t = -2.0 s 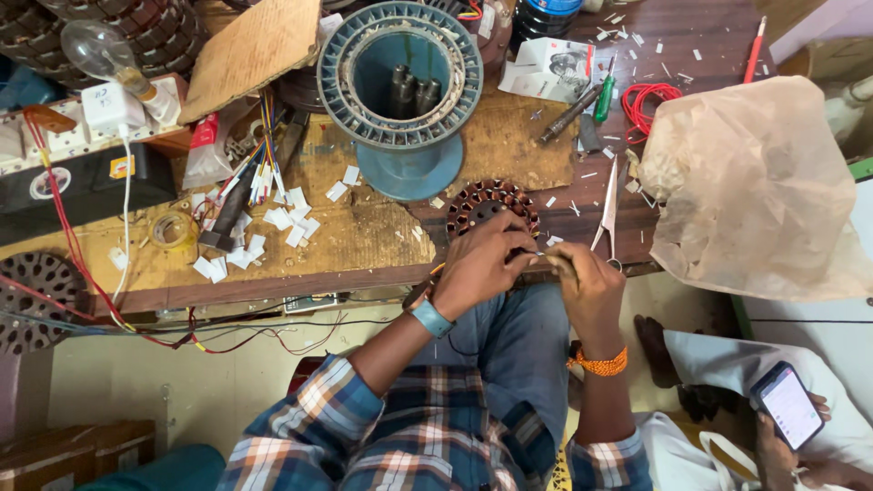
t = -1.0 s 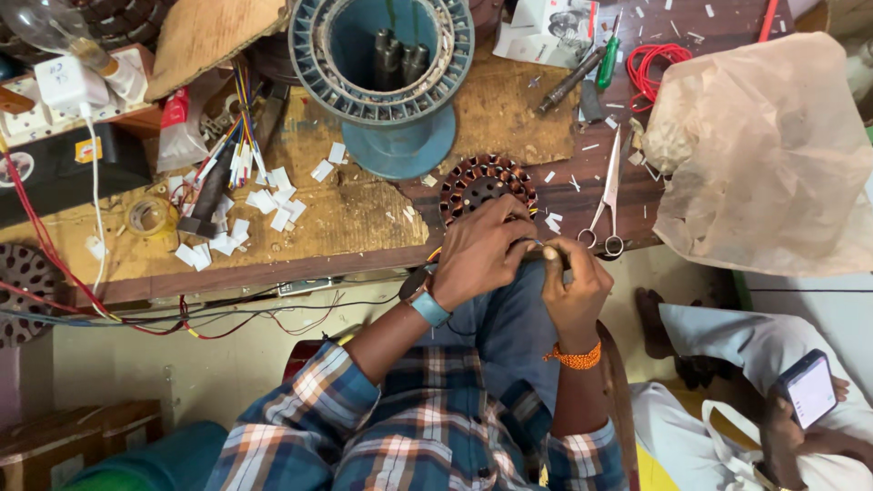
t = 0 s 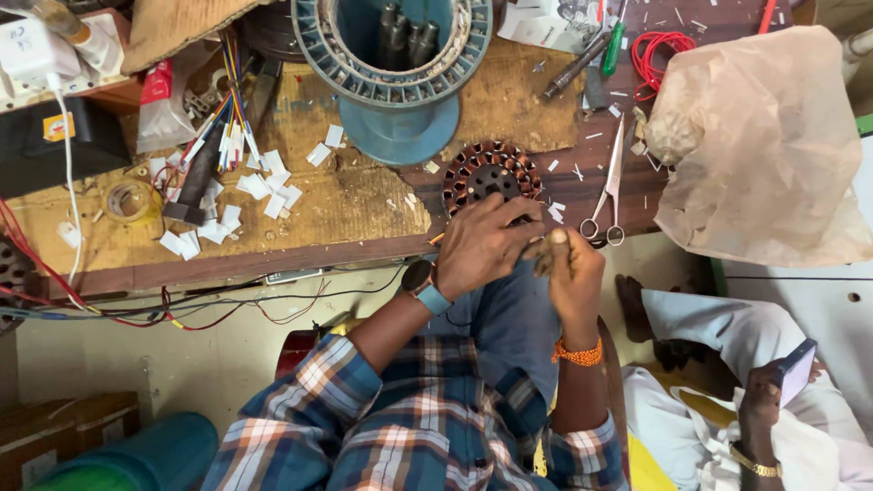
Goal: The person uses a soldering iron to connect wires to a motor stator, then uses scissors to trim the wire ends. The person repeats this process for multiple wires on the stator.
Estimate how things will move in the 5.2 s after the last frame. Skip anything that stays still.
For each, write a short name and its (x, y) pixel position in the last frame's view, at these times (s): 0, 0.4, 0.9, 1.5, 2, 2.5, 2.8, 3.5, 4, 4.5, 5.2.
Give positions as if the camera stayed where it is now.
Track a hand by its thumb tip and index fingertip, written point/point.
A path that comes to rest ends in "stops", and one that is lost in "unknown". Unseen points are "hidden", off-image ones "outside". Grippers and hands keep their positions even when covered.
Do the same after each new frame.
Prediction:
steel scissors: (611, 185) (611, 185) (611, 185) (597, 236) (523, 279) (528, 265) (530, 267) (617, 172) (591, 160) stops
left hand: (518, 242)/(537, 231) (517, 238)/(537, 231) (526, 238)/(537, 226) (532, 244)/(539, 234) (530, 247)/(539, 236) (526, 251)/(532, 240) (529, 252)/(537, 241) (529, 248)/(535, 235) (529, 245)/(535, 231) (530, 247)/(532, 236) (514, 236)/(533, 208)
right hand: (554, 230)/(542, 246) (550, 239)/(551, 230) (604, 227)/(612, 234) (571, 278)/(593, 248) (501, 325)/(519, 279) (513, 321)/(537, 281) (521, 322)/(536, 295) (623, 227)/(646, 215) (600, 294)/(601, 281) (614, 353)/(613, 348) (524, 152)/(524, 162)

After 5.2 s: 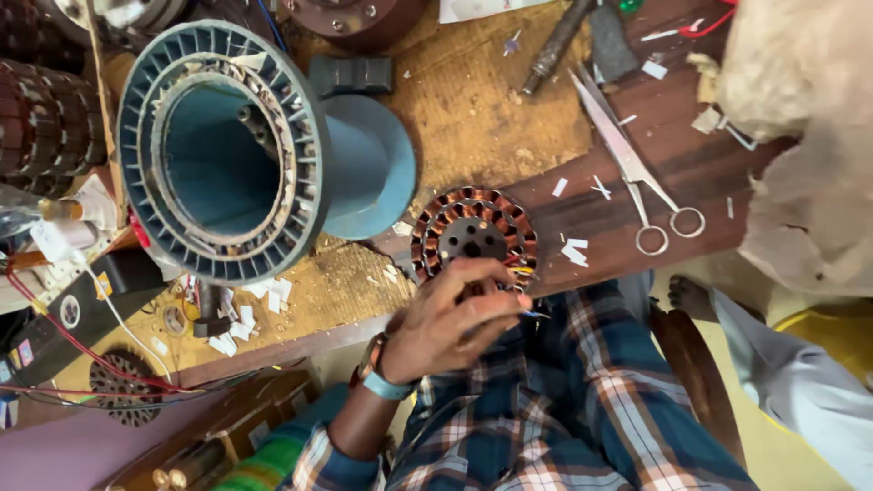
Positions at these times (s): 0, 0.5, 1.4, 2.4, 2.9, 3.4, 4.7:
yellow-handled soldering tool with cable: hidden hidden (710, 385) (643, 239) (621, 247) (619, 233) (668, 281)
blue stator lead wire: (529, 314) (515, 325) (506, 293) (519, 276) (515, 266) (512, 270) (561, 300)
left hand: (509, 327)/(517, 304) (475, 334)/(490, 334) (507, 299)/(504, 289) (517, 290)/(520, 271) (505, 280)/(506, 264) (509, 280)/(508, 259) (553, 308)/(547, 296)
right hand: (560, 136)/(566, 146) (642, 155)/(622, 155) (730, 383)/(696, 359) (652, 252)/(616, 240) (624, 268)/(602, 249) (624, 253)/(603, 235) (650, 287)/(655, 263)

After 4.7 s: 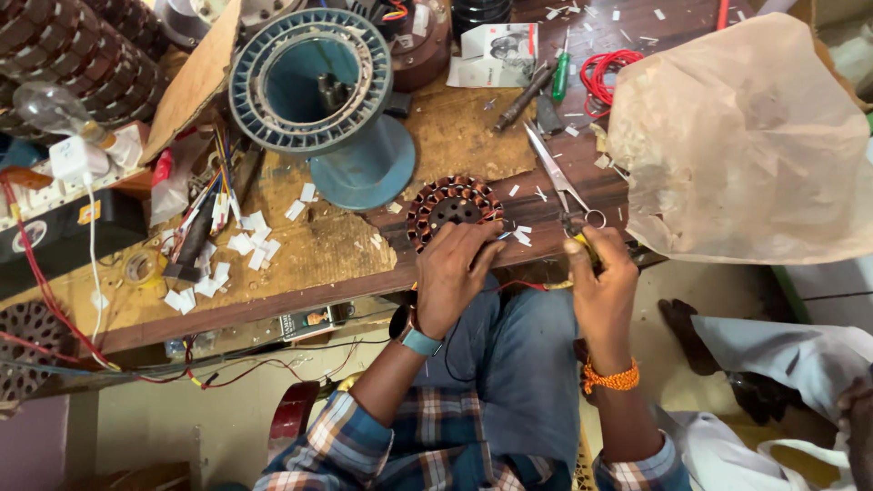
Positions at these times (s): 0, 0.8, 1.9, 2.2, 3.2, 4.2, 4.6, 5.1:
yellow-handled soldering tool with cable: (580, 239) (542, 255) stops
right hand: (568, 240)/(571, 230) (542, 244)/(531, 243) (536, 239)/(528, 242) stops

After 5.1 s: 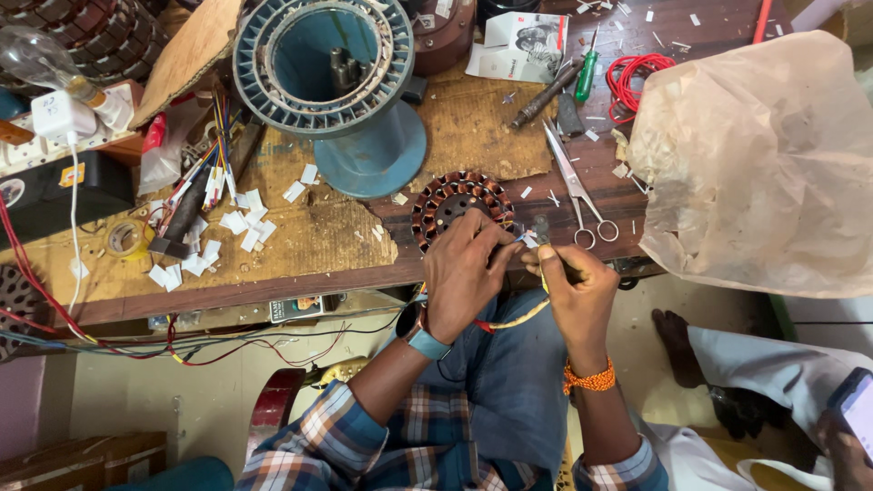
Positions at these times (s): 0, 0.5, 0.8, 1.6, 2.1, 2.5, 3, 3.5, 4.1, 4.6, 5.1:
yellow-handled soldering tool with cable: (544, 259) (546, 261) (546, 260) (542, 261) (542, 259) (542, 260) (542, 259) (542, 259) (544, 263) (567, 255) (530, 210)
blue stator lead wire: (521, 239) (521, 240) (523, 241) (520, 239) (520, 240) (521, 240) (520, 239) (520, 239) (520, 243) (512, 244) (467, 253)
left hand: (516, 245)/(505, 243) (517, 246)/(506, 244) (518, 248)/(506, 243) (517, 248)/(506, 244) (514, 248)/(502, 242) (514, 249)/(503, 244) (514, 248)/(504, 243) (516, 248)/(504, 243) (517, 249)/(505, 245) (517, 252)/(498, 237) (477, 427)/(467, 416)
right hand: (543, 248)/(535, 251) (544, 249)/(536, 253) (545, 249)/(536, 253) (543, 251)/(535, 256) (545, 248)/(535, 254) (544, 249)/(535, 256) (546, 248)/(536, 255) (545, 247)/(535, 254) (546, 250)/(535, 258) (569, 242)/(565, 243) (605, 185)/(598, 189)

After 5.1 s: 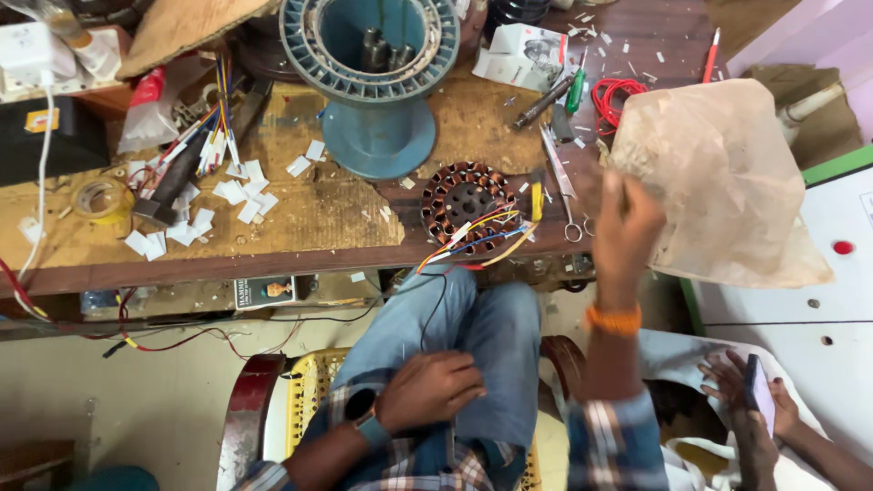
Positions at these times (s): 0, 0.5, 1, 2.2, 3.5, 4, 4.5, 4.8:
blue stator lead wire: (484, 240) (484, 240) (484, 240) (484, 240) (484, 240) (500, 222) (503, 212) (504, 210)
left hand: (482, 397)/(471, 388) (445, 393)/(441, 387) (430, 320)/(427, 312) (503, 366)/(503, 359) (451, 272)/(456, 262) (494, 233)/(488, 217) (490, 216)/(487, 208) (493, 212)/(490, 206)
right hand: (607, 180)/(596, 185) (594, 349)/(589, 346) (561, 354)/(560, 348) (564, 346)/(563, 339) (549, 346)/(549, 335) (563, 337)/(559, 332) stops

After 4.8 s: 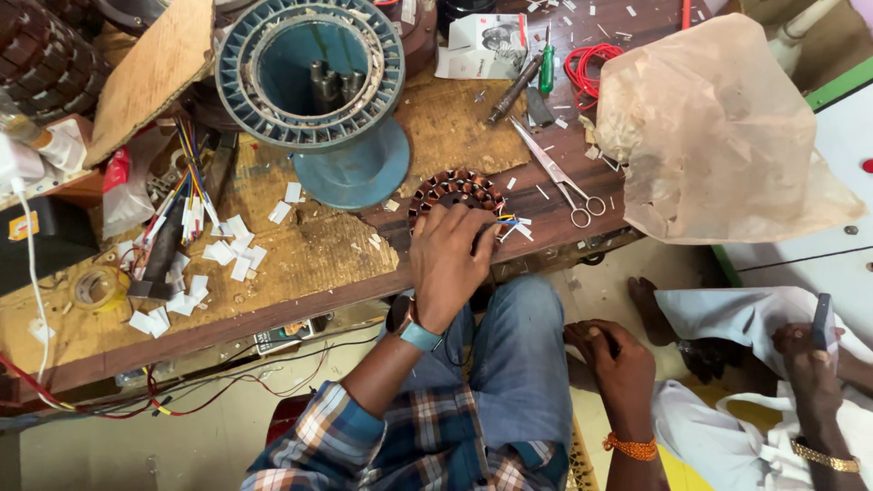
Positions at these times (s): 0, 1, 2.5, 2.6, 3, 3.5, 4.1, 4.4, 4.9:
blue stator lead wire: (506, 222) (519, 226) (525, 225) (525, 225) (531, 224) (521, 222) stops
left hand: (495, 227)/(490, 221) (506, 233)/(505, 222) (514, 230)/(511, 221) (514, 230)/(511, 222) (522, 231)/(517, 223) (507, 232)/(503, 223) stops
right hand: (595, 330)/(594, 323) (573, 252)/(571, 240) (543, 224)/(545, 216) (544, 225)/(545, 217) (708, 234)/(663, 230) outside (662, 488)/outside outside (711, 485)/outside

